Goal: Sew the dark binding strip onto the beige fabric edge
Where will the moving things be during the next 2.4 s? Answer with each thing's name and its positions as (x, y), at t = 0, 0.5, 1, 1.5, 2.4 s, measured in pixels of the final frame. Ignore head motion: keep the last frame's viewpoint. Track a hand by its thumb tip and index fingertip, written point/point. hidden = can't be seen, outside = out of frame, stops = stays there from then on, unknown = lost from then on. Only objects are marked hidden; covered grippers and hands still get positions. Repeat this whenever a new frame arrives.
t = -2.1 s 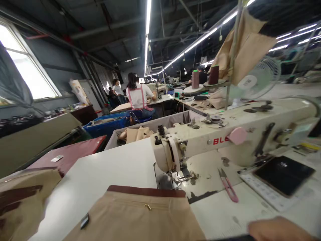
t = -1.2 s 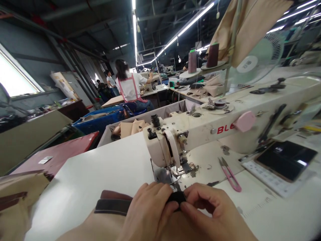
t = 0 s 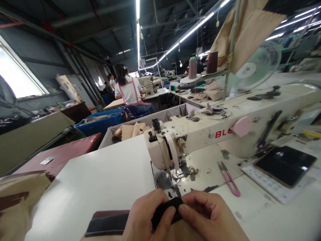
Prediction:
beige fabric panel: (177, 234) (159, 233) (143, 234) (144, 233) outside
dark binding strip: (130, 222) (134, 208) (134, 196) (133, 192) (138, 178)
left hand: (171, 208)/(166, 219) (172, 191)/(169, 200) (167, 181)/(168, 186) (166, 178)/(168, 179) (138, 216)/(143, 197)
right hand: (178, 210)/(176, 211) (195, 216)/(181, 213) (181, 192)/(176, 197) (180, 184)/(174, 192) outside/(187, 213)

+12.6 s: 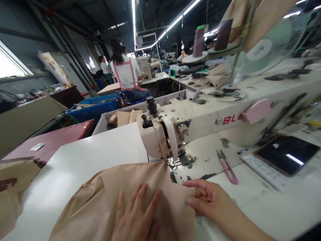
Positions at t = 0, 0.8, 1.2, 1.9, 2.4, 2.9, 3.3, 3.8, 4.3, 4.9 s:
beige fabric panel: (128, 204) (124, 196) (124, 197) (120, 201) (114, 210) (119, 202) (119, 189) (118, 173) (121, 165) (119, 164)
dark binding strip: hidden hidden hidden (177, 218) outside (130, 240) (130, 218) (122, 195) (122, 188) (121, 186)
left hand: (153, 211)/(162, 192) (171, 177)/(170, 184) (163, 168)/(163, 173) (160, 187)/(166, 182) (172, 201)/(175, 199) (174, 216)/(177, 196) (169, 189)/(172, 186) (167, 170)/(169, 169) (166, 172)/(171, 172) (164, 173)/(170, 172)
right hand: (186, 200)/(182, 189) (181, 230)/(174, 195) (183, 212)/(171, 194) unknown

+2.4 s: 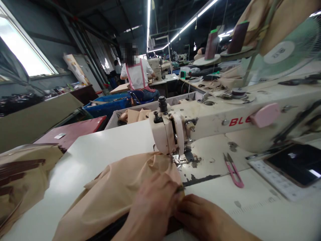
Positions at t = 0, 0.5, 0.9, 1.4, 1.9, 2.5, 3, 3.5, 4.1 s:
beige fabric panel: (123, 194) (126, 190) (128, 178) (128, 164) (130, 157) (129, 156) (129, 155) (129, 155) (129, 151)
dark binding strip: (116, 228) (134, 224) (136, 204) (130, 183) (130, 177) (130, 176) (129, 174) (129, 175) (130, 169)
left hand: (175, 193)/(178, 192) (176, 210)/(179, 193) (173, 184)/(175, 182) (171, 166)/(174, 166) (170, 168)/(176, 169) (169, 169)/(174, 169) (169, 167)/(174, 168) (169, 168)/(174, 169) (169, 159)/(172, 163)
right hand: (181, 224)/(175, 221) (177, 219)/(183, 218) (181, 188)/(178, 194) (182, 172)/(171, 173) (186, 176)/(173, 172) (186, 177)/(174, 172) (187, 178)/(173, 170) (189, 177)/(174, 168) (190, 176)/(175, 165)

